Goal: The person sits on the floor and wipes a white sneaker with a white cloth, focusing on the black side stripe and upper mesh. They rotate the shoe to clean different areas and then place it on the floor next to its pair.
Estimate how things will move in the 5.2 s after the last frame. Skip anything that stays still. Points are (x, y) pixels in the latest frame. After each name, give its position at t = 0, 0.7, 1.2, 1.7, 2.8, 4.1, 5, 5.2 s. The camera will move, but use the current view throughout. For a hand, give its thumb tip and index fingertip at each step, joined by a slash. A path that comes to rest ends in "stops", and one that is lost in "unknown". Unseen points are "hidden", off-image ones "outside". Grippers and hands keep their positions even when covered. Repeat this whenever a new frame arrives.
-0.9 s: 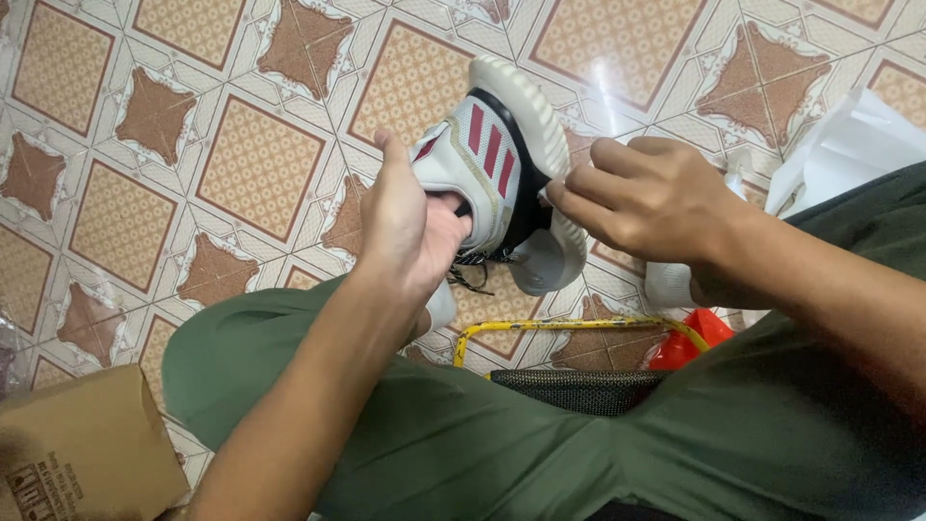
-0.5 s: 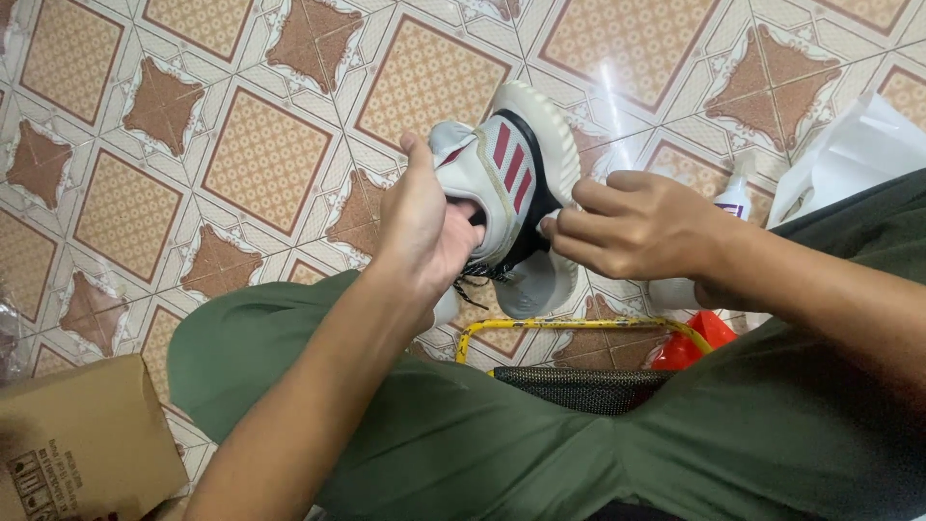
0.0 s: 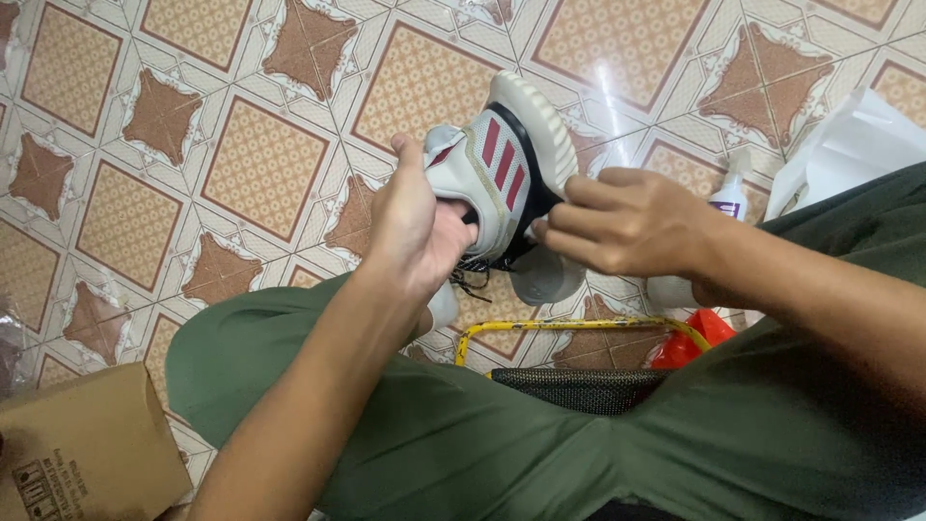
white sneaker with red stripes: (509, 185) (499, 172) (505, 174) (498, 174) (484, 148) (484, 147) (482, 145) (480, 138)
small white cloth: (537, 230) (596, 182) (577, 199) (561, 204) (561, 168) (564, 177) (565, 167) (568, 162)
left hand: (394, 127)/(448, 140) (372, 133)/(431, 125) (373, 133)/(445, 130) (381, 142)/(433, 131) (366, 147)/(412, 128) (369, 142)/(414, 120) (363, 141)/(407, 124) (359, 134)/(410, 117)
right hand: (541, 229)/(567, 234) (577, 194)/(582, 184) (566, 210)/(566, 204) (543, 209)/(552, 209) (545, 162)/(557, 165) (545, 173)/(551, 173) (546, 163)/(552, 162) (548, 158)/(553, 159)

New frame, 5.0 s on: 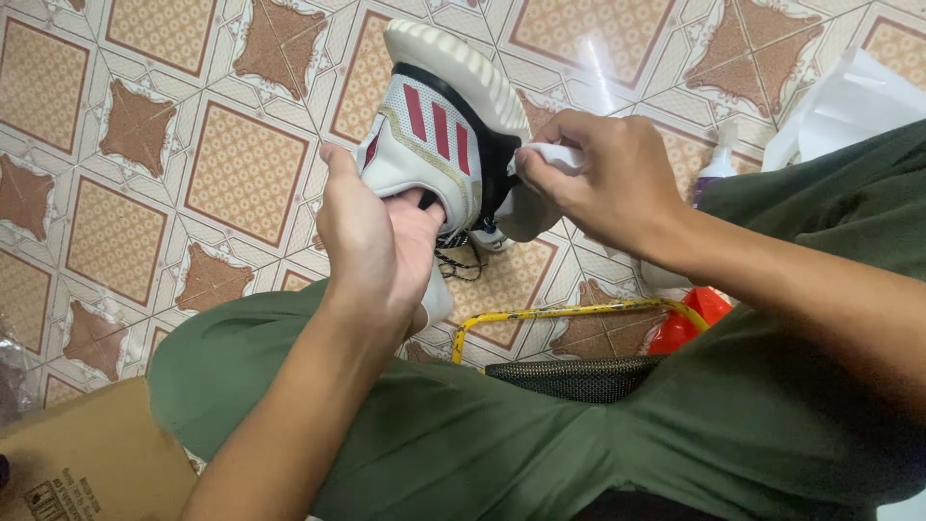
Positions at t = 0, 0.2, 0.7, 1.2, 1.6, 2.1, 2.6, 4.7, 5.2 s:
white sneaker with red stripes: (456, 139) (452, 132) (453, 140) (481, 160) (482, 173) (489, 175) (542, 180) (626, 197) (626, 197)
small white cloth: (546, 156) (548, 151) (511, 257) (517, 341) (523, 416) (524, 396) (531, 431) (712, 60) (713, 66)
left hand: (328, 145)/(377, 122) (323, 138)/(379, 115) (317, 135)/(373, 113) (340, 135)/(399, 122) (342, 148)/(411, 128) (377, 141)/(424, 139) (528, 164)/(490, 155) (787, 261)/(781, 256) unknown
right hand: (525, 153)/(532, 152) (527, 148)/(532, 149) (501, 261)/(506, 256) (526, 376)/(510, 363) (528, 407)/(539, 397) (549, 386)/(537, 379) (550, 419)/(541, 404) (722, 34)/(713, 51) (722, 39)/(713, 55)

